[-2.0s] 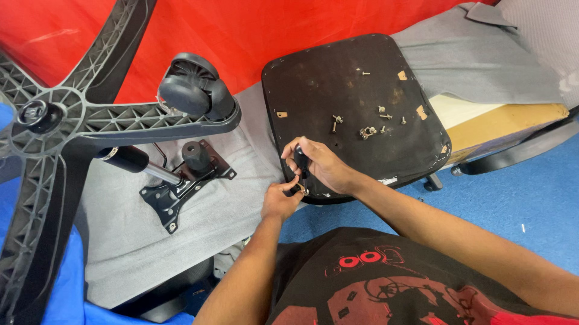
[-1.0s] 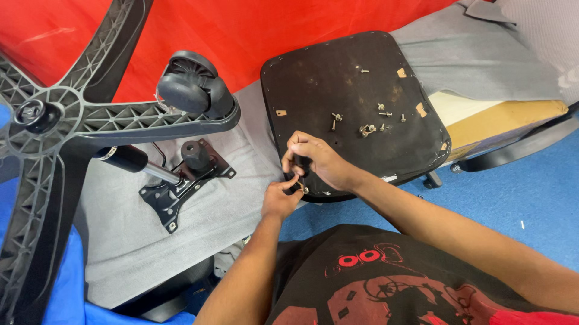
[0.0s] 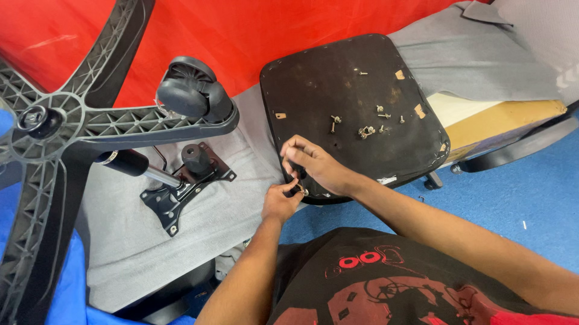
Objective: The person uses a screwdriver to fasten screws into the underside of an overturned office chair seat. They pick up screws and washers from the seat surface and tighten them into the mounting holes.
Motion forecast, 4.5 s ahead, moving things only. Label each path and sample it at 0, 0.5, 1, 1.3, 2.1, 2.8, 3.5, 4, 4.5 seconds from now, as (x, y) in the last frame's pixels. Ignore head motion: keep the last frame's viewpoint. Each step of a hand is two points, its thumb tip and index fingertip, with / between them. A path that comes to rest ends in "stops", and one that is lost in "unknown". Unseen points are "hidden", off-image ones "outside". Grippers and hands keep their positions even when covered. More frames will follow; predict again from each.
right hand: (291, 149)/(283, 157) (285, 163)/(284, 166) (289, 150)/(284, 159) (290, 149)/(290, 152) (299, 140)/(296, 152) (280, 164)/(285, 168) (289, 148)/(283, 162) (296, 139)/(285, 153) (287, 154)/(283, 162)

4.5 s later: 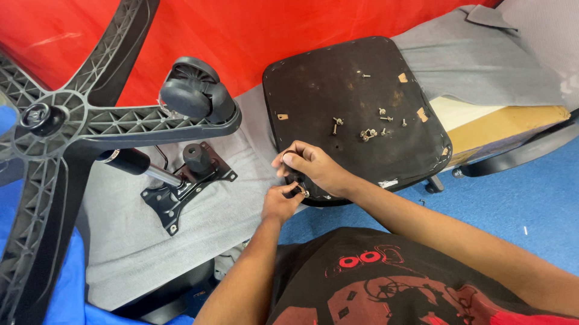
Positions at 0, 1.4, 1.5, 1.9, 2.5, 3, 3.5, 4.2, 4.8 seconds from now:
left hand: (303, 194)/(300, 184) (305, 193)/(298, 183) (305, 193)/(297, 183) (305, 194)/(299, 184) (313, 198)/(304, 194) (311, 194)/(301, 184) (311, 192)/(300, 181) (311, 201)/(305, 198) (304, 200)/(299, 193)
right hand: (287, 156)/(284, 163) (281, 166)/(285, 170) (283, 164)/(287, 167) (285, 156)/(287, 162) (281, 163)/(285, 173) (282, 170)/(280, 178) (282, 168)/(285, 174) (283, 158)/(278, 167) (285, 158)/(292, 160)

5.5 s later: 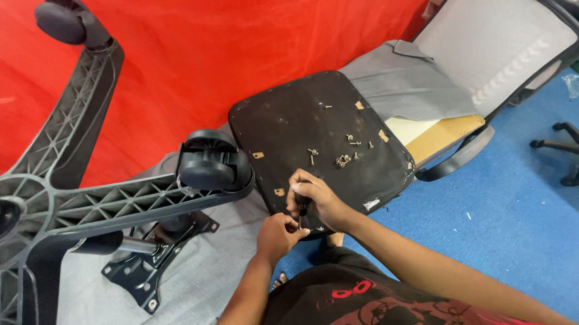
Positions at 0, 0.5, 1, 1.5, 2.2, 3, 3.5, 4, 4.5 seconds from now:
black-handled screwdriver: (301, 203) (293, 213) (291, 210) (292, 209) (288, 213) (289, 214) (294, 207) (302, 206) (297, 204)
left hand: (308, 234)/(296, 230) (304, 235)/(293, 216) (305, 228)/(297, 229) (304, 231)/(296, 230) (305, 232)/(292, 195) (303, 236)/(296, 222) (303, 237)/(300, 231) stops
right hand: (296, 185)/(291, 193) (287, 197)/(283, 216) (284, 194)/(277, 195) (283, 192)/(274, 200) (279, 194)/(273, 214) (276, 196)/(273, 207) (284, 192)/(285, 198) (292, 188)/(293, 198) (289, 182)/(284, 179)

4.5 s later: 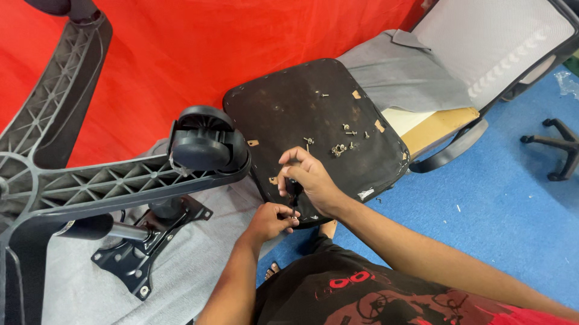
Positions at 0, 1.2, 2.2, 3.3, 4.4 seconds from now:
right hand: (286, 168)/(282, 164) (281, 175)/(276, 189) (295, 164)/(279, 189) (282, 176)/(277, 191) (284, 162)/(267, 167)

